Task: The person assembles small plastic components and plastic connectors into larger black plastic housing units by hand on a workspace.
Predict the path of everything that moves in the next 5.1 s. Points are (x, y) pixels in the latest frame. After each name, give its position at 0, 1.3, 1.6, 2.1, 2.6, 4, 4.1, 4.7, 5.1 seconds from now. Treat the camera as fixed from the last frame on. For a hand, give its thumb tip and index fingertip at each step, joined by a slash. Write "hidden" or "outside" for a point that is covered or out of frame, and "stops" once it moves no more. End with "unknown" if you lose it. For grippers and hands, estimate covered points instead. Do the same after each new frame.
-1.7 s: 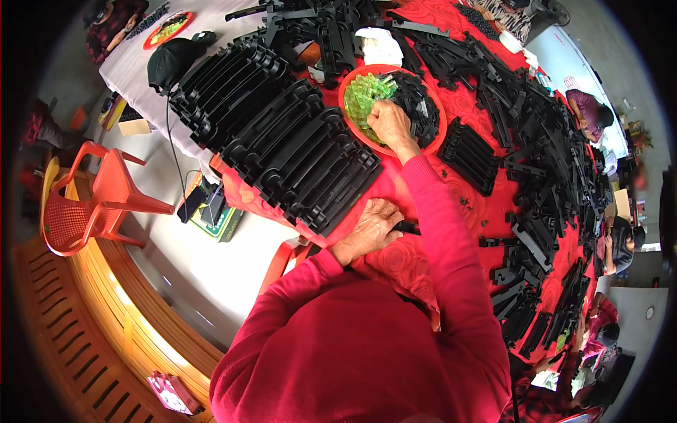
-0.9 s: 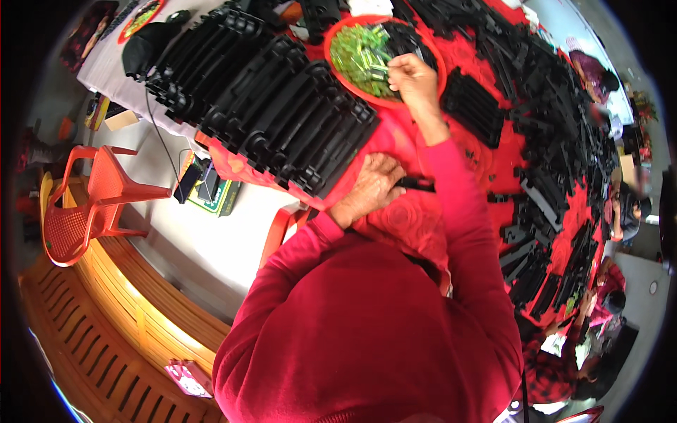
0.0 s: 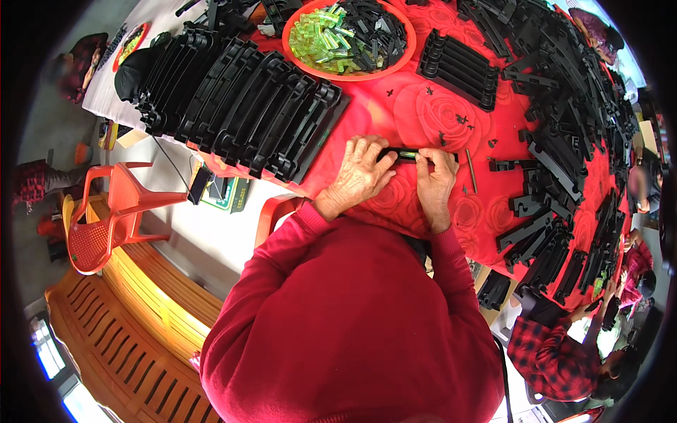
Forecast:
right hand: (419, 157)/(421, 153) (416, 175)/(419, 156) (412, 175)/(415, 155) (434, 172)/(438, 160) (467, 162)/(473, 161) (445, 134)/(429, 132) (442, 134)/(427, 131) (426, 136)/(415, 132) (443, 136)/(434, 131)

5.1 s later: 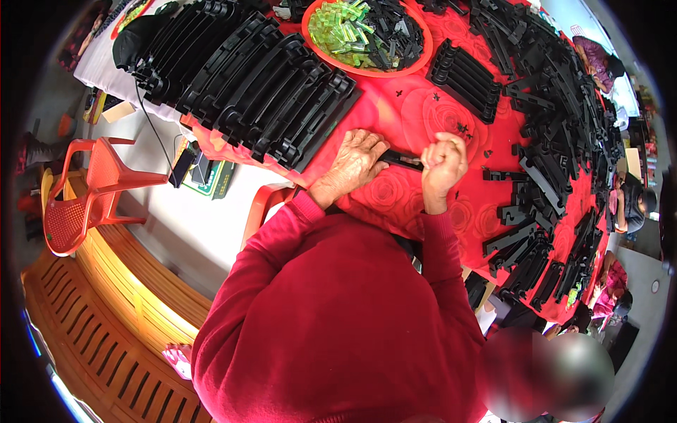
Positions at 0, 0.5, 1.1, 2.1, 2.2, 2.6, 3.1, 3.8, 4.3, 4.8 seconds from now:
small flat black plastic strip: hidden hidden hidden hidden hidden (405, 30) (405, 26) (414, 61) (423, 165) (406, 158)
right hand: (447, 142)/(440, 136) (440, 144)/(433, 137) (454, 147)/(446, 138) (420, 89)/(419, 82) (402, 70)/(401, 64) (401, 36)/(410, 25) (405, 30)/(409, 29) (421, 56)/(422, 53) (435, 161)/(439, 160) (416, 160)/(422, 163)

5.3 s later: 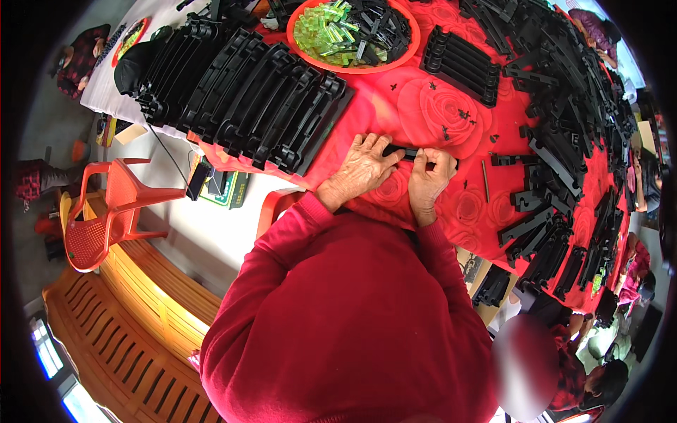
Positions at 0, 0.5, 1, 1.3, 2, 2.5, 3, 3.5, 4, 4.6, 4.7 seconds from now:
long black plastic housing: (408, 153) (412, 156) (416, 157) (418, 157) (417, 157) (421, 160) (420, 161) (425, 161) (419, 156) stops
small flat black plastic strip: (410, 152) (415, 154) (418, 156) (420, 156) (421, 157) (426, 159) (424, 160) (429, 160) (421, 155) stops
left hand: (393, 170)/(402, 152) (390, 165)/(401, 153) (391, 166)/(411, 154) (393, 166)/(413, 156) (393, 164)/(419, 157) (394, 165)/(422, 159) (391, 168)/(420, 160) (396, 166)/(419, 159) (395, 164)/(402, 155) (398, 161)/(420, 154) (398, 161)/(421, 155)
right hand: (420, 152)/(426, 154) (424, 163)/(427, 154) (429, 171)/(431, 159) (433, 174)/(436, 160) (430, 175)/(431, 157) (431, 175)/(436, 159) (432, 175)/(434, 158) (438, 168)/(448, 153) (434, 156)/(441, 148) (433, 156)/(440, 155) (431, 156)/(437, 155)

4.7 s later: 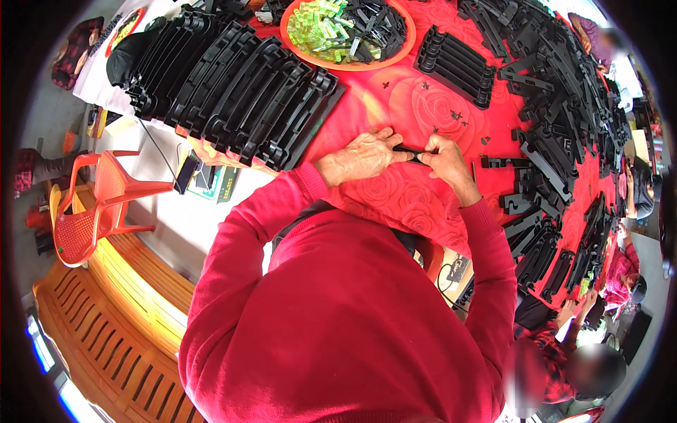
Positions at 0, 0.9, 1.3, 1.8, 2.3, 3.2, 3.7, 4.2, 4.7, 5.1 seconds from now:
thin metal rod tool: (476, 180) (476, 180) (476, 180) (476, 180) (476, 180) (476, 180) (473, 181) (450, 179) (462, 178) (468, 186)
left hand: (387, 159)/(410, 154) (389, 161)/(411, 158) (390, 162)/(413, 156) (389, 164)/(410, 155) (390, 164)/(416, 156) (388, 164)/(413, 154) (385, 166)/(394, 140) (385, 166)/(394, 139) (369, 172)/(373, 149) (380, 168)/(386, 149)
right hand: (421, 156)/(427, 154) (418, 156)/(424, 153) (419, 156)/(424, 151) (416, 156)/(421, 150) (420, 159)/(422, 151) (482, 169)/(488, 167) (478, 171)/(479, 165) (453, 169)/(460, 163) (458, 172)/(460, 164) (483, 166)/(474, 158)

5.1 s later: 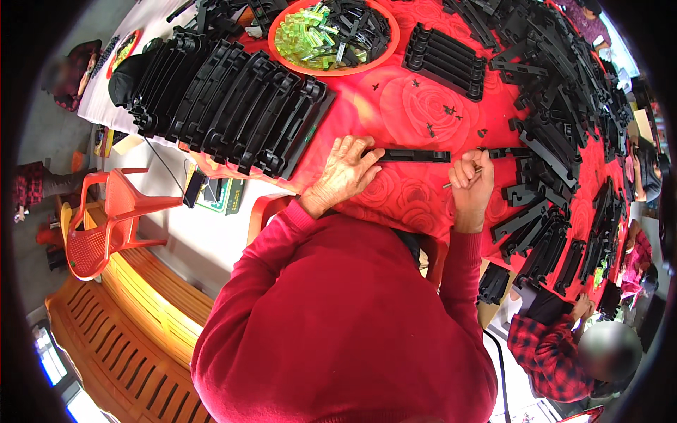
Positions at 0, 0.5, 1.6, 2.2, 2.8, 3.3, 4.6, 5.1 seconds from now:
long black plastic housing: (405, 155) (409, 154) (407, 153) (411, 154) (411, 155) (409, 155) (409, 161) (478, 94)
left hand: (376, 169)/(380, 150) (388, 165)/(399, 155) (387, 168)/(403, 156) (388, 165)/(406, 155) (388, 165)/(408, 154) (387, 166)/(410, 157) (385, 169)/(394, 160) (371, 144)/(374, 132)
right hand: (479, 158)/(468, 150) (450, 130)/(438, 118) (429, 127)/(419, 123) (443, 131)/(435, 125) (436, 125)/(425, 122) unknown

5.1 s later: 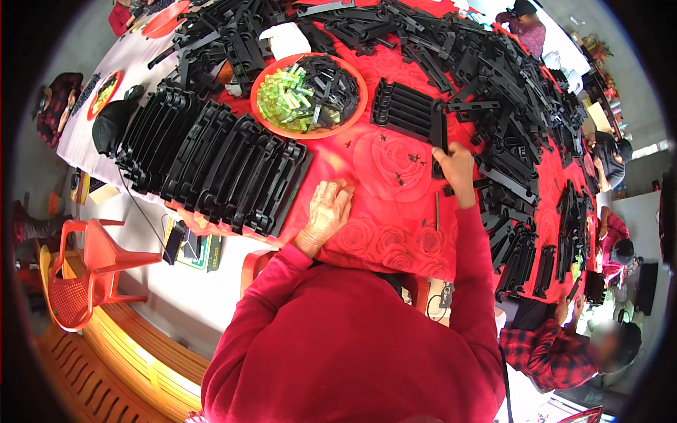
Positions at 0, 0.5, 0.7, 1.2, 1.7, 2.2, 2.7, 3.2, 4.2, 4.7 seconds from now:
long black plastic housing: (439, 140) (439, 126) (438, 126) (412, 134) (406, 136) stops
right hand: (435, 150)/(446, 157) (434, 129)/(445, 137) (435, 129)/(447, 138) (424, 150)/(429, 137) (422, 152)/(426, 140) (422, 148)/(428, 136) (419, 146)/(428, 135) (418, 144)/(428, 134) (432, 201)/(441, 199) (427, 210)/(436, 205)

